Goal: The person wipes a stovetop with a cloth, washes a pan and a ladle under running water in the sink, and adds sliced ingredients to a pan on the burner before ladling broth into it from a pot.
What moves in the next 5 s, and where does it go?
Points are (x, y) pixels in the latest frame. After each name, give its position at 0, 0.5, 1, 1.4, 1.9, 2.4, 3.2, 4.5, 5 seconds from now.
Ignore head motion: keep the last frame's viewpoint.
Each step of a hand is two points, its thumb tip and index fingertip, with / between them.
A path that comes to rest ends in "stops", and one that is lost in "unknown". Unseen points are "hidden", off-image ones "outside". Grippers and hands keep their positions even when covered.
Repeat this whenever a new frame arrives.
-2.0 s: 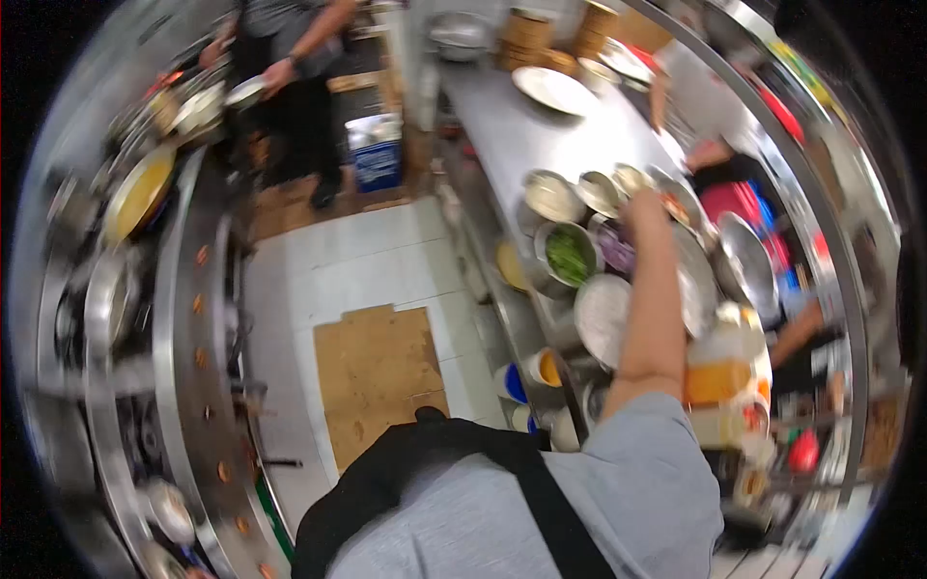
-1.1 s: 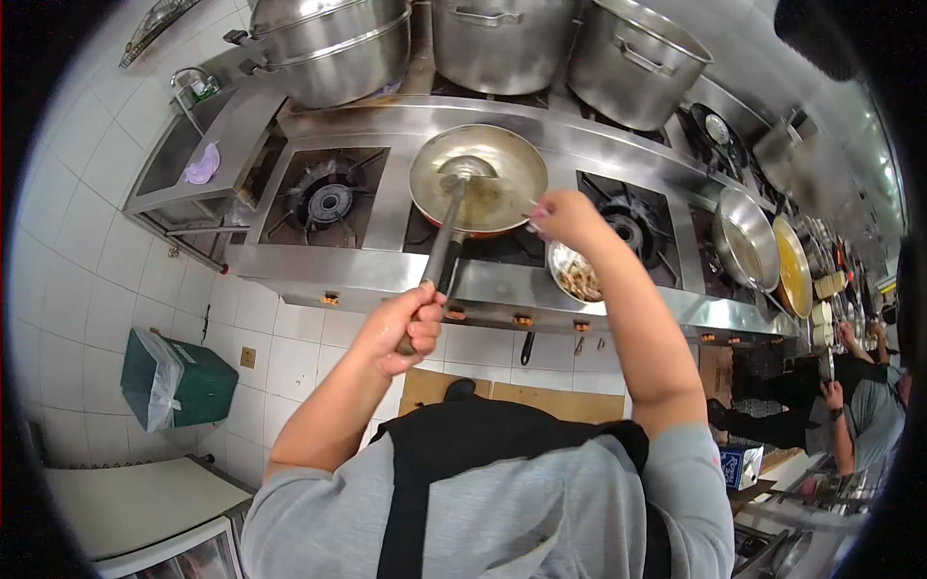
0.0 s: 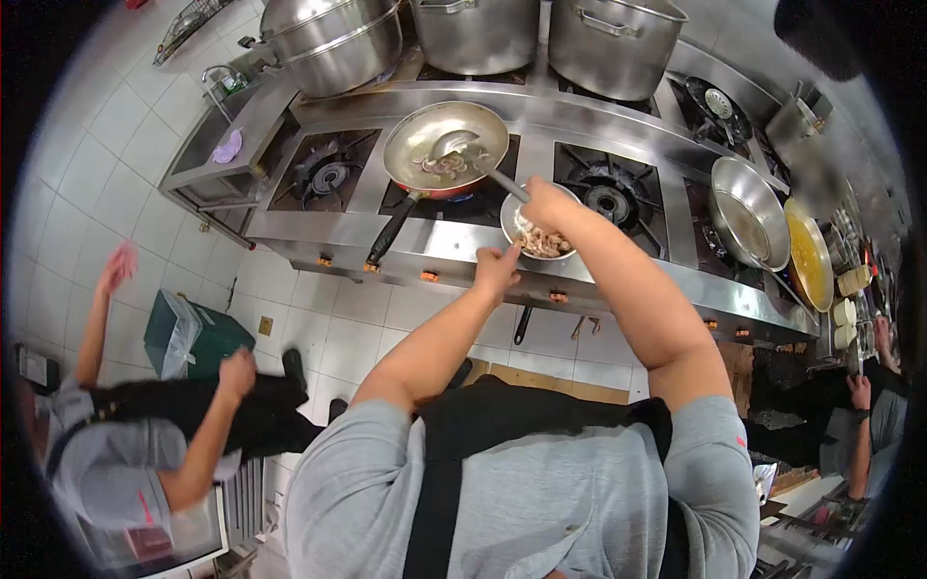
long steel ladle with wooden handle: (497, 174) (500, 106) (474, 142) (479, 136) (504, 156) (465, 204) (461, 158) (490, 168) (448, 193)
small steel bowl: (537, 229) (488, 189) (421, 135) (380, 98) (320, 196) (305, 239) (316, 217) (308, 219) (312, 224)
pile of pale sliced ingredients: (543, 240) (495, 210) (432, 163) (438, 167) (438, 167) (427, 173) (417, 165) (438, 173) (410, 170)
left hand: (515, 242)/(506, 250) (445, 190)/(441, 184) (399, 139)/(401, 133) (354, 112)/(348, 113) (306, 220)/(301, 223) (298, 261)/(292, 268) (303, 237)/(295, 240) (298, 248)/(292, 252) (302, 254)/(295, 259)
right hand: (525, 209)/(526, 199) (540, 171)/(543, 148) (491, 196)/(500, 171) (490, 202)/(501, 177) (531, 206)/(535, 181) (522, 247)/(516, 208) (529, 197)/(505, 166) (544, 213)/(529, 180) (498, 249)/(495, 215)

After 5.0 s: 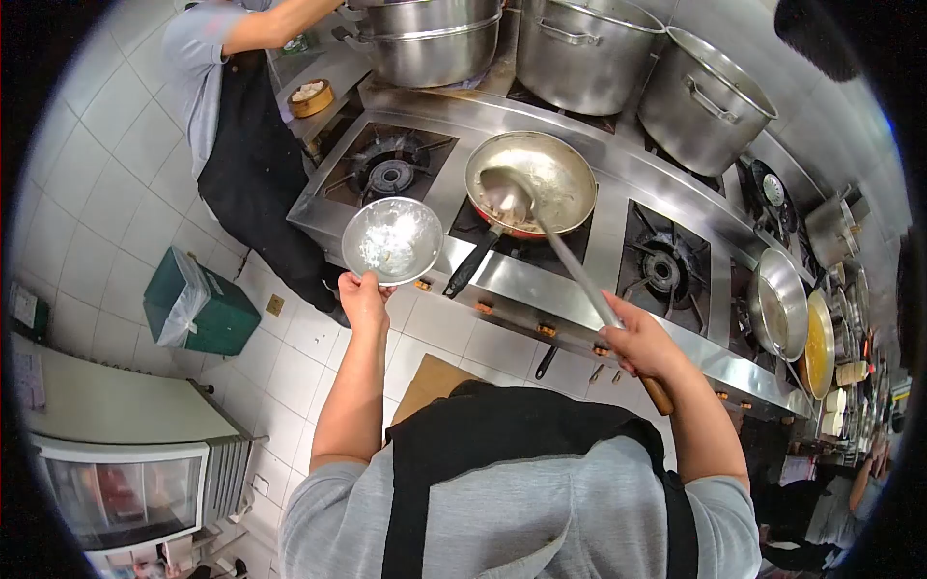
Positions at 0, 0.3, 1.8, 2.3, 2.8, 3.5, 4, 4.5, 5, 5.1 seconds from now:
long steel ladle with wooden handle: (565, 255) (582, 215) (551, 235) (566, 242) (574, 235) (574, 264) (577, 232) (558, 232) (559, 218) (564, 218)
small steel bowl: (392, 240) (387, 245) (372, 203) stops
pile of pale sliced ingredients: (510, 207) (528, 181) (512, 192) (494, 186) (543, 189) (536, 191) (531, 193) (522, 203) stops
left hand: (372, 269)/(361, 272) (367, 272)/(357, 275) (352, 217)/(353, 229) (464, 241)/(477, 260) (471, 240)/(469, 253) (481, 248)/(482, 238) (490, 225)/(493, 240) (465, 283)/(482, 287) (484, 302)/(489, 303) (483, 302)/(487, 303)
right hand: (607, 328)/(603, 289) (599, 279)/(603, 249) (570, 289)/(577, 256) (594, 312)/(597, 273) (641, 283)/(614, 248) (608, 316)/(599, 282) (599, 280)/(598, 245) (580, 306)/(588, 269) (567, 321)/(578, 297) (572, 325)/(581, 301)

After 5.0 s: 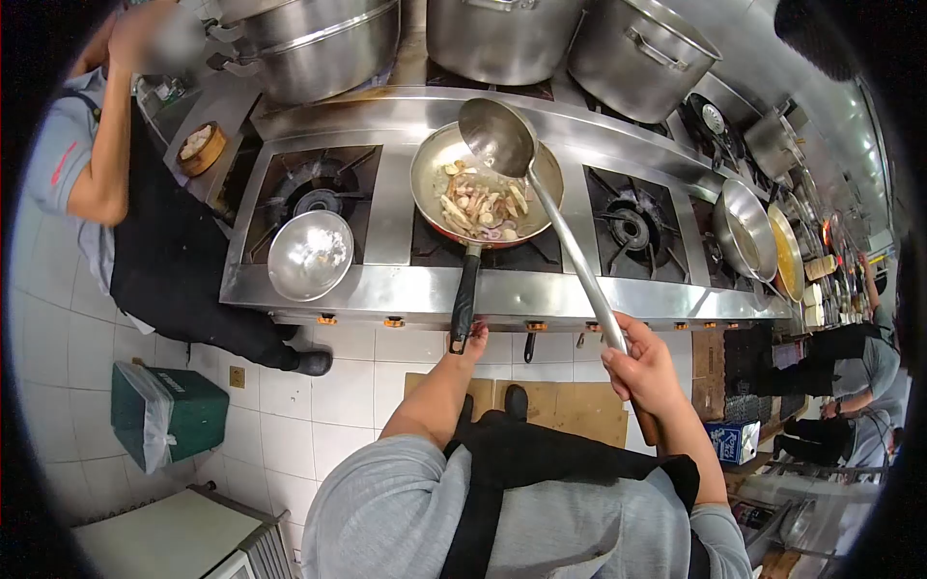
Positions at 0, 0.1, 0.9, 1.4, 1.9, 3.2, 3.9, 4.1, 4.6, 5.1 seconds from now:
long steel ladle with wooden handle: (562, 232) (567, 230) (601, 242) (610, 203) (606, 270) (567, 251) (590, 203) (578, 235) outside outside
red frying pan with black handle: (485, 185) (485, 185) (501, 184) (507, 185) (496, 185) (493, 182) (492, 183) (496, 182) (488, 183) (488, 183)
pile of pale sliced ingredients: (482, 204) (482, 204) (522, 217) (511, 203) (520, 227) (485, 199) (500, 187) (481, 186) stops
left hand: (462, 316)/(468, 315) (461, 316)/(467, 317) (451, 287)/(460, 294) (487, 292)/(484, 283) (481, 294)/(473, 283) (458, 275)/(466, 308) (457, 279)/(466, 294) (461, 278)/(471, 296) (403, 330)/(420, 338) (431, 502)/(425, 506)
right hand: (607, 350)/(604, 316) (612, 352)/(607, 317) (660, 280)/(640, 246) (645, 247)/(633, 219) (671, 323)/(651, 294) (630, 320)/(615, 288) (646, 292)/(645, 261) (628, 301)/(633, 294) (681, 22)/(673, 24) outside

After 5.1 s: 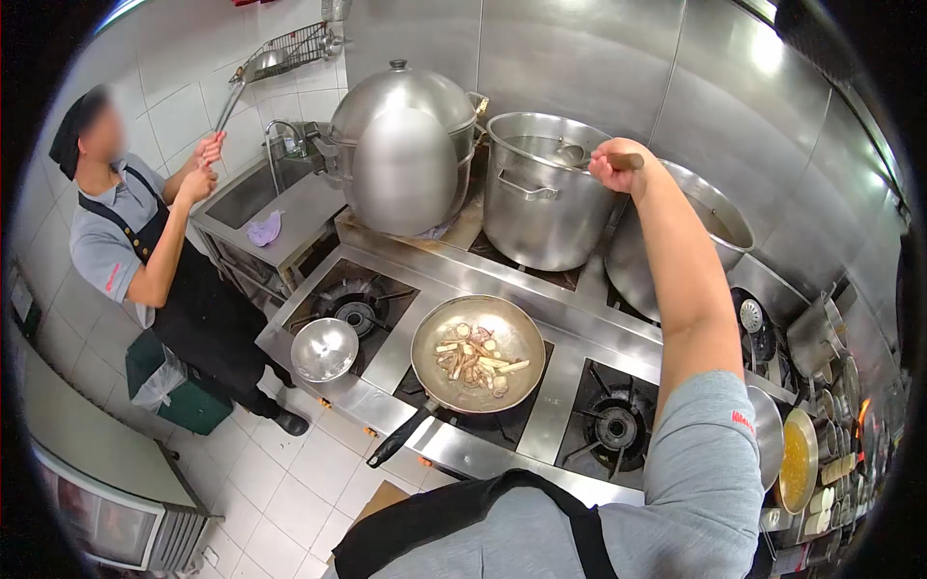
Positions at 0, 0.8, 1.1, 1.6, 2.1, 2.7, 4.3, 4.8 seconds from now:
long steel ladle with wooden handle: (594, 158) (580, 140) (572, 133) (541, 195) (527, 439) (548, 402) (547, 126) (566, 134)
left hand: (328, 572)/(322, 571) (324, 548)/(316, 548) (312, 540)/(306, 538) (299, 511)/(301, 516) (333, 552)/(333, 554) (333, 554)/(333, 559) (306, 507)/(305, 504) (314, 516)/(311, 515)
right hand: (594, 152)/(601, 153) (608, 111)/(613, 116) (602, 101)/(605, 109) (601, 170)/(592, 180) (567, 445)/(561, 454) (568, 470)/(576, 427) (578, 101)/(587, 106) (602, 108)/(610, 113)

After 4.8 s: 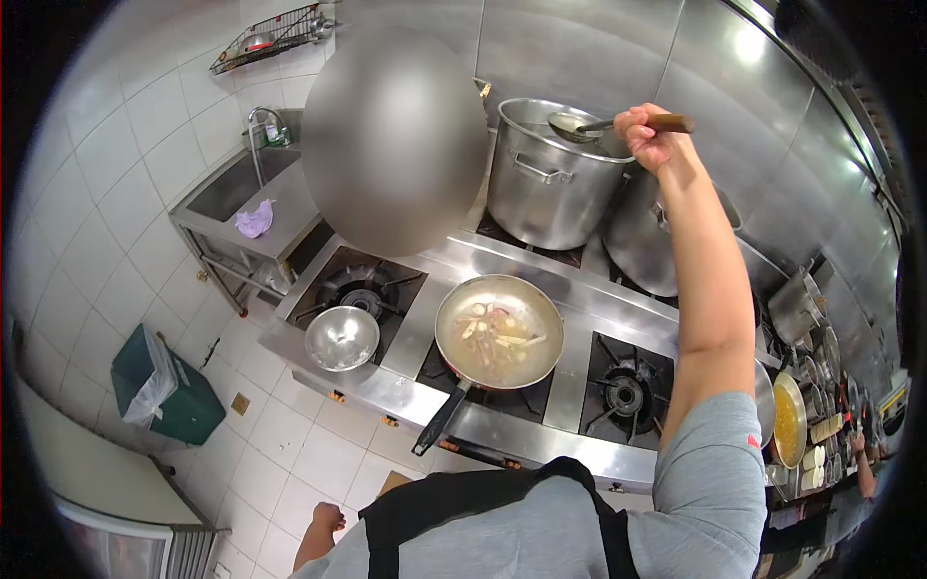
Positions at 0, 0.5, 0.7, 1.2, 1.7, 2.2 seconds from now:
long steel ladle with wooden handle: (605, 126) (656, 213) (634, 320) (572, 377) (570, 380) (543, 376)
left hand: (339, 517)/(336, 516) (360, 542)/(363, 547) (369, 564)/(370, 566) (375, 577)/(374, 577) (345, 468)/(347, 468) (340, 360)/(329, 361)
right hand: (639, 106)/(645, 111) (714, 203)/(710, 208) (687, 309)/(678, 317) (586, 426)/(588, 389) (588, 456)/(593, 425) (555, 459)/(563, 433)

